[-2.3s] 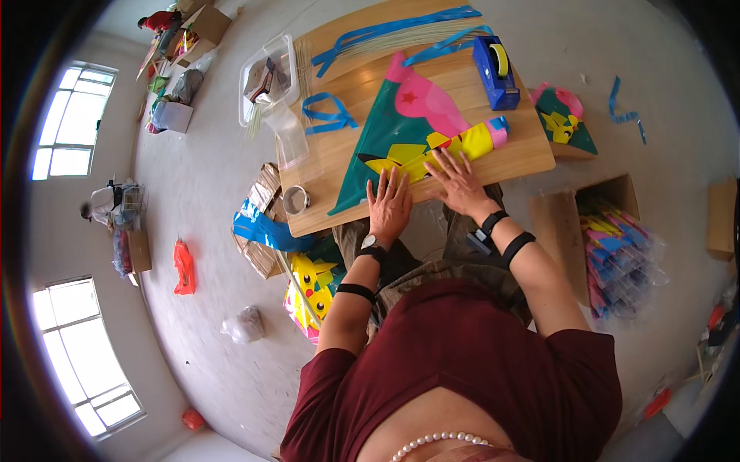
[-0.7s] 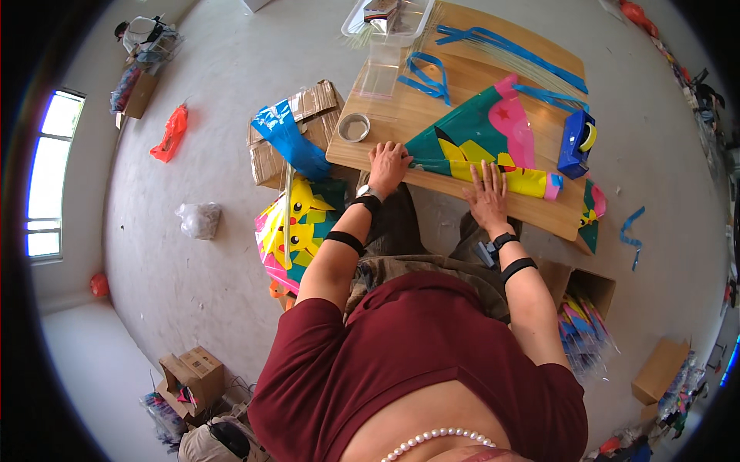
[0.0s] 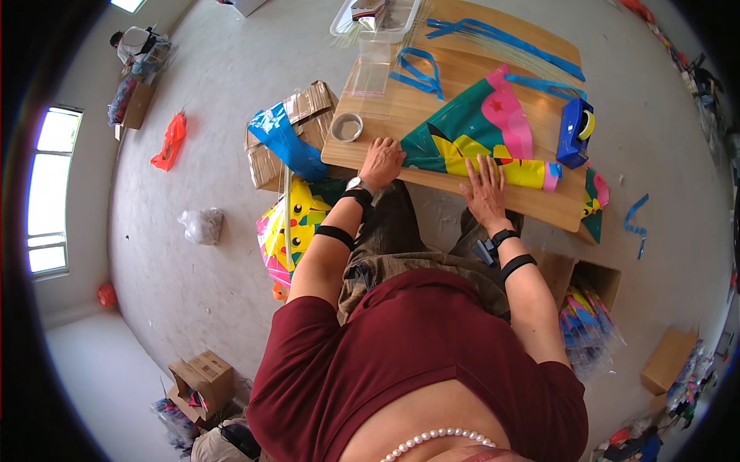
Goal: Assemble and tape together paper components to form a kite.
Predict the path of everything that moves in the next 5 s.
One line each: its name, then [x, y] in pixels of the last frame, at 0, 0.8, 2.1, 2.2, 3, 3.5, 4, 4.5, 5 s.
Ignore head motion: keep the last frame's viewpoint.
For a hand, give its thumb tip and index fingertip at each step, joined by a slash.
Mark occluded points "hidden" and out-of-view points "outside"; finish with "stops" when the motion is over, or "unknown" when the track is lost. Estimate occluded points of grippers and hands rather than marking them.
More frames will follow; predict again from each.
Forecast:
thin bamboo stick: hidden hidden hidden hidden hidden [270, 251] [514, 159] [488, 166] [473, 165]
left hand: [404, 154]/[398, 152] [444, 159]/[438, 156] [414, 194]/[409, 163] [392, 192]/[387, 165] [274, 247]/[275, 246] [268, 269]/[265, 260] [439, 168]/[453, 160] [438, 166]/[452, 159] [434, 172]/[449, 162]

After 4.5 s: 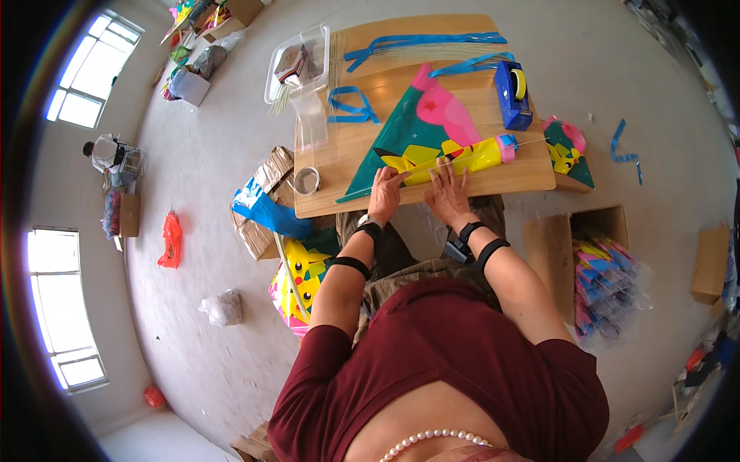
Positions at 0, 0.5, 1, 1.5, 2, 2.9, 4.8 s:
thin bamboo stick: [445, 164] [431, 169] [429, 169] [429, 170] [434, 169] hidden [427, 170]
left hand: [399, 183]/[409, 172] [398, 190]/[408, 176] [386, 194]/[397, 180] [408, 194]/[411, 177] [415, 201]/[412, 180] unknown
right hand: [426, 192]/[431, 169] [428, 192]/[436, 170] [428, 192]/[435, 171] [428, 193]/[433, 172] [467, 193]/[465, 170] [530, 105]/[531, 111] [473, 146]/[470, 147]

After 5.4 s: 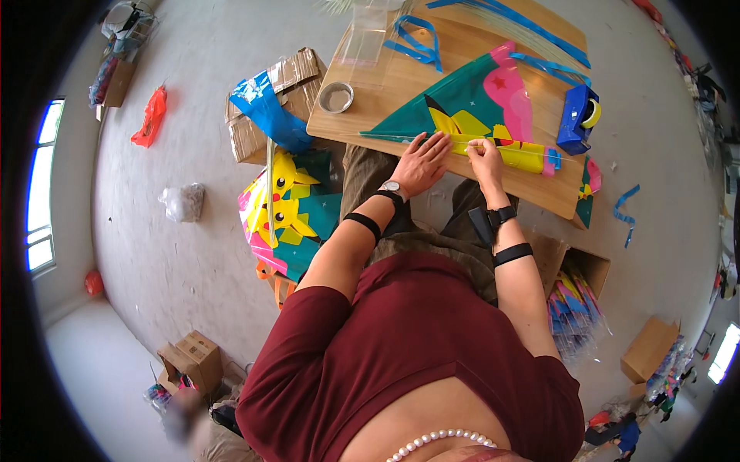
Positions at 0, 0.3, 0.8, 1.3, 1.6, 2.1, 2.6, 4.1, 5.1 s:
thin bamboo stick: [460, 140] [459, 139] [458, 139] [460, 138] [458, 138] [458, 139] [462, 140] [476, 143] [476, 143]
left hand: [445, 166]/[452, 144] [445, 167]/[452, 144] [445, 167]/[451, 144] [445, 165]/[452, 143] [445, 166]/[452, 143] [445, 166]/[451, 143] [442, 165]/[447, 143] [420, 111]/[422, 105] [386, 126]/[382, 113]
right hand: [467, 147]/[470, 145] [467, 146]/[470, 143] [465, 145]/[471, 142] [466, 145]/[474, 140] [467, 145]/[482, 137] [456, 160]/[464, 138] [450, 164]/[458, 138] [445, 166]/[454, 140] unknown

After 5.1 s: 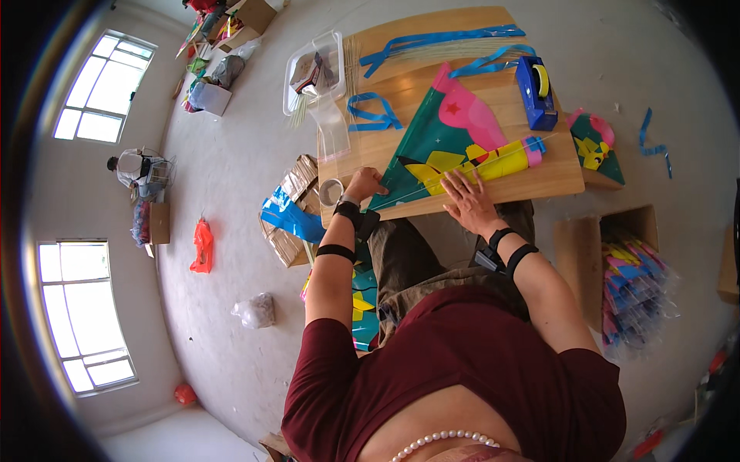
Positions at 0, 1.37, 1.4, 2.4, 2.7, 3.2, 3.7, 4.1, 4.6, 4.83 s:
green, pink and yellow Pikachu kite: [449, 148] [463, 154] [463, 154] [461, 153] [462, 153] [465, 154] [462, 154] [453, 158] stops
left hand: [387, 194]/[380, 184] [401, 187]/[405, 176] [399, 188]/[403, 177] [376, 198]/[381, 188] [400, 184]/[404, 171] [421, 182]/[427, 173] [425, 184]/[429, 174] [419, 186]/[424, 177] [411, 188]/[416, 177] [412, 189]/[417, 177]

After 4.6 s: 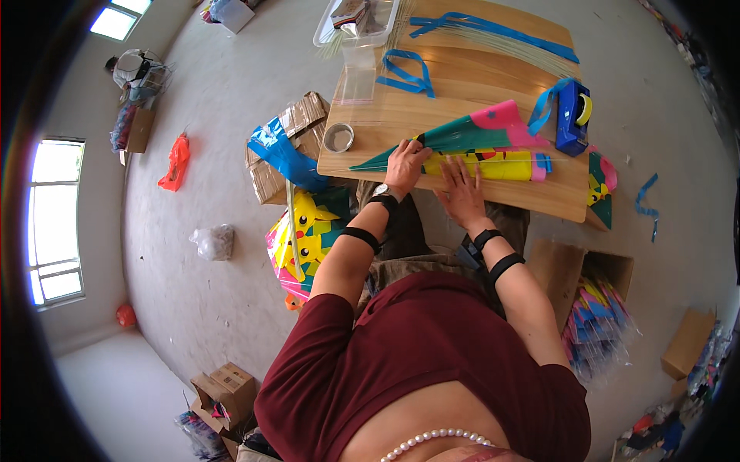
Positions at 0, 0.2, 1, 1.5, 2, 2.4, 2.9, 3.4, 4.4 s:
left hand: [421, 159]/[430, 151] [422, 161]/[431, 152] [422, 165]/[430, 151] [462, 151]/[458, 128] [508, 136]/[499, 112] [394, 174]/[380, 149] [448, 163]/[450, 141] unknown

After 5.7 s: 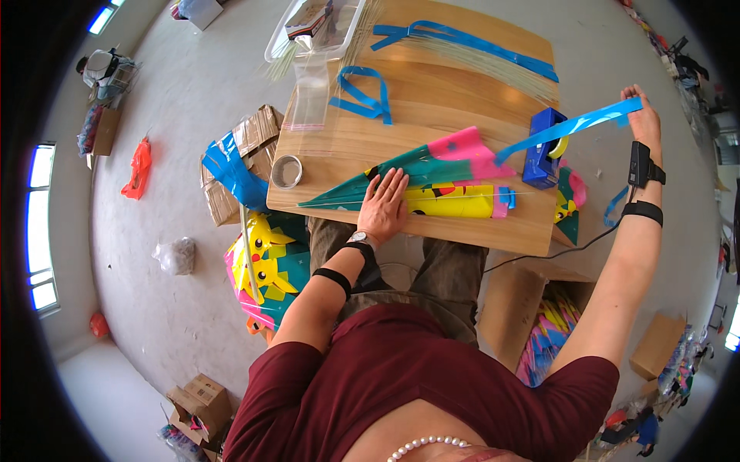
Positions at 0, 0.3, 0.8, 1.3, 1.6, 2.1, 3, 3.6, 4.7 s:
green, pink and yellow Pikachu kite: hidden [431, 179] [457, 188] [436, 181] [433, 179] [436, 180] [435, 179] [433, 179] [446, 176]
blue ribbon kite tail: [569, 126] [578, 121] [440, 148] [416, 174] [414, 168] [418, 168] [420, 165] [419, 166] [462, 164]
right hand: [640, 89]/[629, 84] [650, 82]/[639, 69] [399, 157]/[390, 125] [346, 175]/[340, 154] [348, 169]/[343, 151] [339, 174]/[337, 165] [345, 173]/[345, 169] [341, 175]/[342, 171] [378, 110]/[368, 94]

